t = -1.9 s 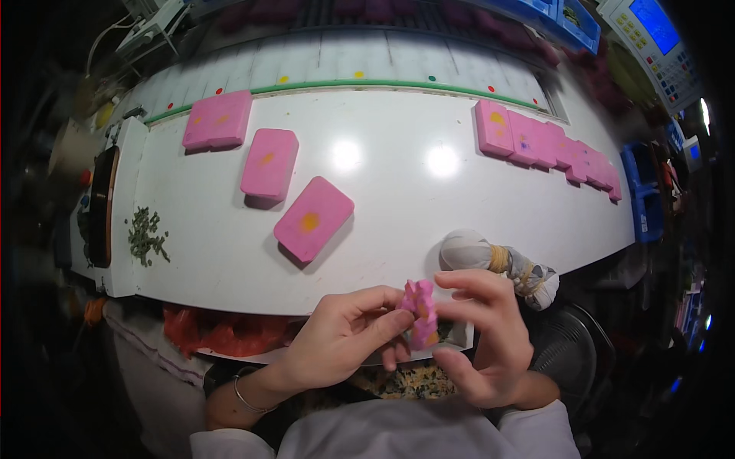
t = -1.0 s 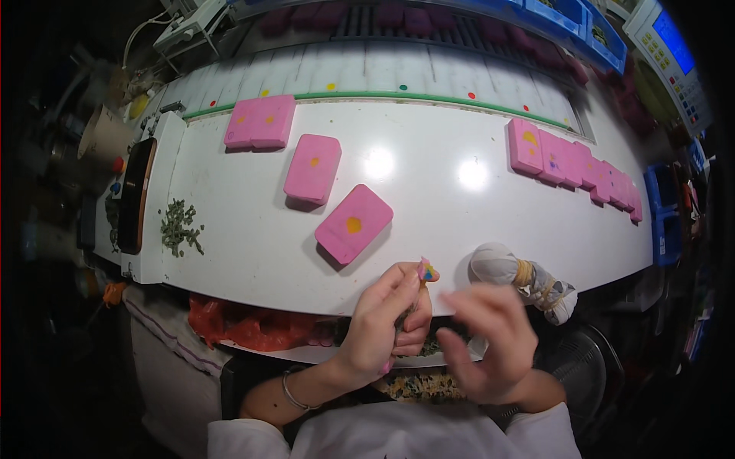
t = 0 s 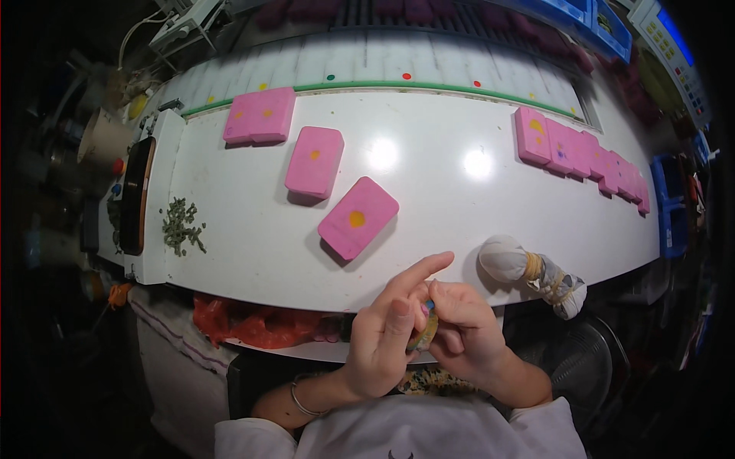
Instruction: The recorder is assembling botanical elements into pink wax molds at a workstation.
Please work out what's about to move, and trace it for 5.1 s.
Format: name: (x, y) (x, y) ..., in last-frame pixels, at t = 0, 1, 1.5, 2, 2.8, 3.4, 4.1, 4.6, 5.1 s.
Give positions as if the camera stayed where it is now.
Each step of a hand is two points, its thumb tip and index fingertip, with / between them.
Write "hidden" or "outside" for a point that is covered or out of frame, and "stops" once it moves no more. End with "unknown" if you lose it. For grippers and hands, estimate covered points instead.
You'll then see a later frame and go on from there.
small pink rubber mold insert: (426, 327) (409, 368) (408, 327) (449, 319) (422, 328) (421, 316) (421, 287) (416, 342) (427, 272)
white cloth powder pouch: (532, 270) (532, 270) (532, 270) (532, 270) (532, 270) (513, 261) (504, 256) (480, 254) (509, 223)
left hand: (390, 299)/(433, 261) (416, 294)/(448, 260) (385, 249)/(433, 262) (439, 297)/(460, 256) (411, 290)/(446, 288) (406, 276)/(445, 277) (412, 242)/(452, 256) (421, 234)/(450, 245) (413, 234)/(449, 239)
right hand: (447, 274)/(418, 316) (432, 305)/(414, 332) (416, 358)/(404, 338) (455, 306)/(454, 312) (437, 282)/(435, 327) (540, 302)/(524, 238) (487, 298)/(483, 255) (482, 286)/(463, 246) (527, 263)/(509, 212)

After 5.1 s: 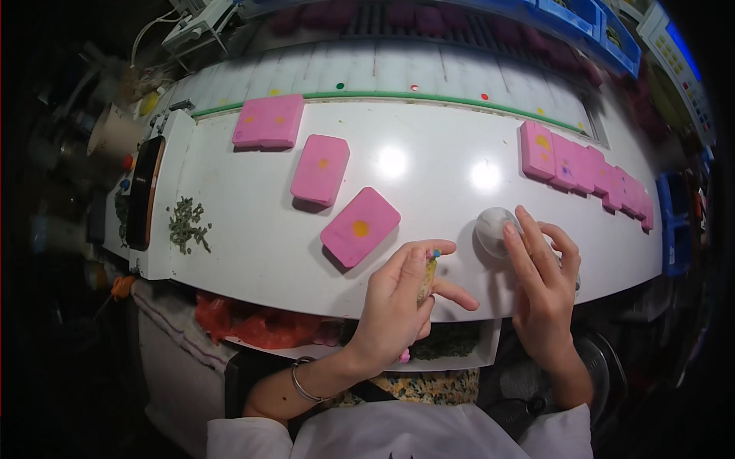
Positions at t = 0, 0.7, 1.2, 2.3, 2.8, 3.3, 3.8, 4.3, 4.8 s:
small pink rubber mold insert: (426, 282) (433, 281) (475, 259) (424, 271) (393, 252) (390, 245) (397, 247) stops
white cloth powder pouch: (509, 238) (528, 248) stops
pink rubber mold with yellow dot: (361, 227) (361, 227) (361, 227) (343, 278) (393, 281) (391, 276) (396, 277) stops
left hand: (414, 244)/(449, 250) (399, 253)/(418, 233) (389, 252)/(351, 194) (294, 239)/(365, 239) (348, 231)/(413, 246) (351, 228)/(400, 237) (342, 228)/(403, 226) (344, 228)/(411, 237) (360, 222)/(403, 222)
right hand: (525, 277)/(509, 227) (450, 309)/(456, 274) (474, 279)/(485, 265) (437, 279)/(429, 251) (408, 257)/(416, 233) (401, 247)/(413, 229) (405, 253)/(424, 234) (408, 262)/(418, 241) (408, 251)/(420, 233)

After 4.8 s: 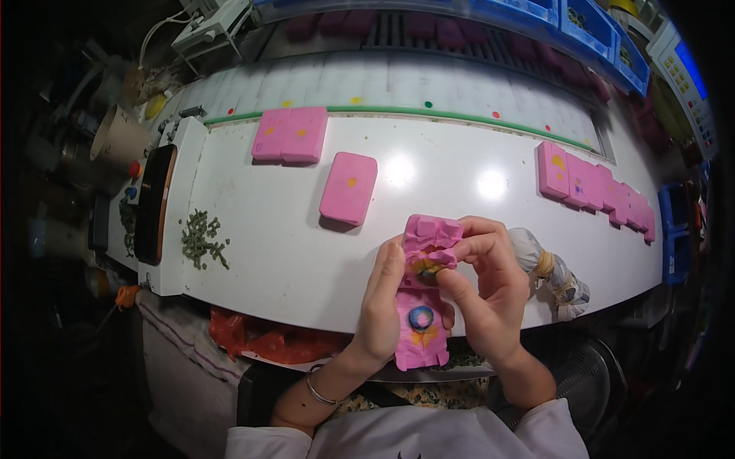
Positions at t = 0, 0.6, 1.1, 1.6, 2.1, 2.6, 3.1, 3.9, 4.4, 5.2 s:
pink rubber mold with yellow dot: (426, 293) (428, 291) (428, 288) (430, 298) (432, 298) (431, 297) (430, 296) (435, 283) (463, 298) (456, 283)
left hand: (389, 244)/(429, 242) (376, 245)/(427, 238) (388, 238)/(443, 249) (411, 251)/(434, 247) (422, 259)/(439, 249) unknown
right hand: (439, 273)/(451, 256) (440, 272)/(455, 258) (444, 265)/(455, 252) (446, 266)/(438, 243) (442, 259)/(439, 241) (440, 261)/(438, 247) (441, 258)/(438, 245) (462, 320)/(476, 283) (463, 312)/(483, 295) (456, 300)/(471, 269)

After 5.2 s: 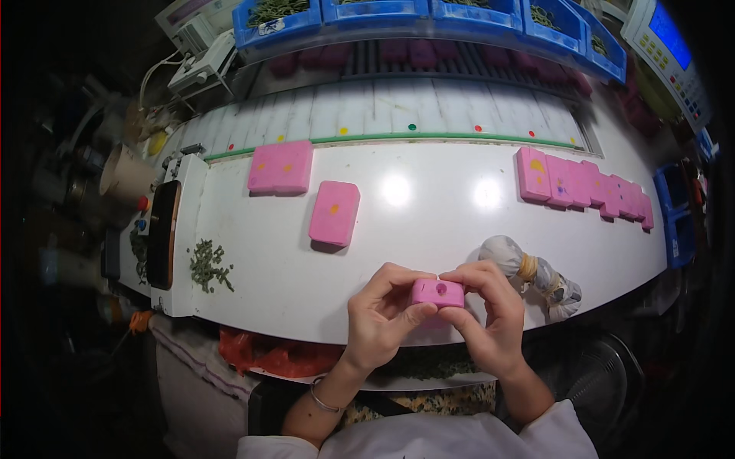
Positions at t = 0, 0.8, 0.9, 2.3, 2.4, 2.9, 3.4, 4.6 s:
pink rubber mold with yellow dot: (438, 295) (220, 109) (221, 110) hidden hidden hidden hidden hidden
pink rubber mold with small yellow mark: (334, 213) (334, 213) (334, 213) (422, 308) (420, 306) (409, 300) (415, 299) (408, 292)
left hand: (433, 309)/(429, 276) (225, 105)/(211, 117) (227, 104)/(212, 116) (411, 308)/(410, 253) (410, 303)/(407, 251) (400, 291)/(399, 253) (408, 294)/(400, 260) (399, 278)/(393, 247)
right hand: (439, 311)/(451, 281) (362, 261)/(367, 189) (362, 259)/(367, 187) (435, 320)/(427, 330) (432, 320)/(425, 330) (426, 325)/(419, 332) stops

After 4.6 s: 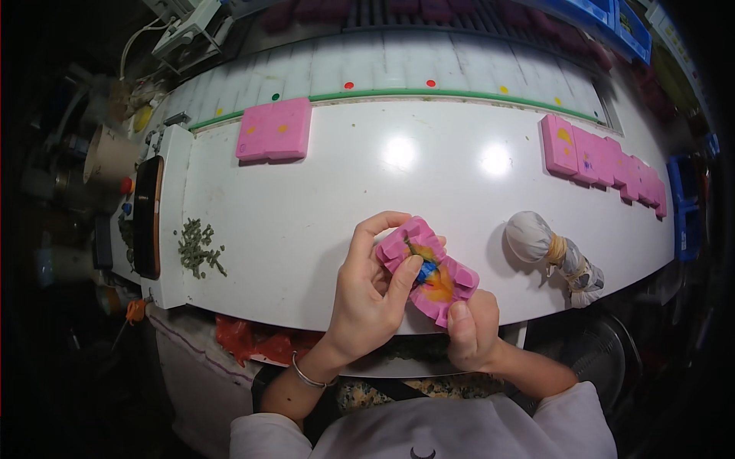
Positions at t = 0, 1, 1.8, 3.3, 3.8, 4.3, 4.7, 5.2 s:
pink rubber mold with small yellow mark: (426, 272) (415, 304) (427, 310) (437, 300) (441, 298) (435, 296) (451, 296) (438, 308)
green wax ring with stem: hidden (416, 278) (433, 289) (447, 291) (455, 301) (453, 304) (457, 299) hidden
left hand: (416, 256)/(408, 218) (375, 242)/(449, 266) (397, 260)/(448, 284) (402, 268)/(448, 267) (410, 283)/(437, 259) (411, 279)/(433, 267) (426, 275)/(431, 252) (448, 305)/(452, 280)
right hand: (447, 306)/(434, 317) (490, 272)/(471, 265) (470, 269)/(466, 252) (466, 299)/(459, 274) (478, 298)/(469, 278) (480, 302)/(473, 283) (481, 294)/(472, 274) (451, 311)/(451, 291)

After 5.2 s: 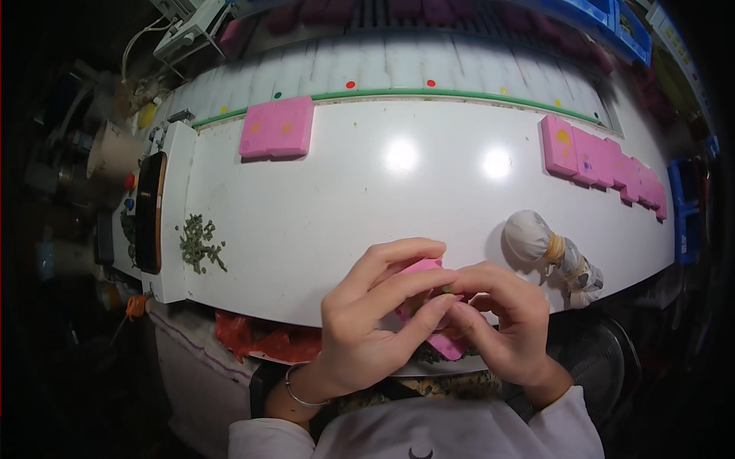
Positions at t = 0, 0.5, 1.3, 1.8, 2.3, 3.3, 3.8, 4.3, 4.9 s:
pink rubber mold with small yellow mark: (434, 304) (424, 312) (409, 299) (408, 300) (411, 300) (420, 283) stops
green wax ring with stem: hidden hidden (413, 309) (414, 313) (450, 307) (485, 311) (462, 291) (459, 323) (464, 338)
left hand: (444, 301)/(448, 276) (424, 319)/(426, 306) (383, 294)/(399, 262) (385, 290)/(401, 258) (387, 292)/(405, 262) (459, 329)/(459, 304) (447, 313)/(458, 301) (478, 354)/(473, 317) (471, 333)/(462, 316)
right hand: (448, 308)/(448, 288) (453, 316)/(454, 301) (443, 326)/(455, 303) (415, 322)/(423, 303) (437, 321)/(445, 307) (480, 294)/(478, 266) (493, 326)/(524, 291) (496, 334)/(502, 321) (499, 328)/(499, 332)

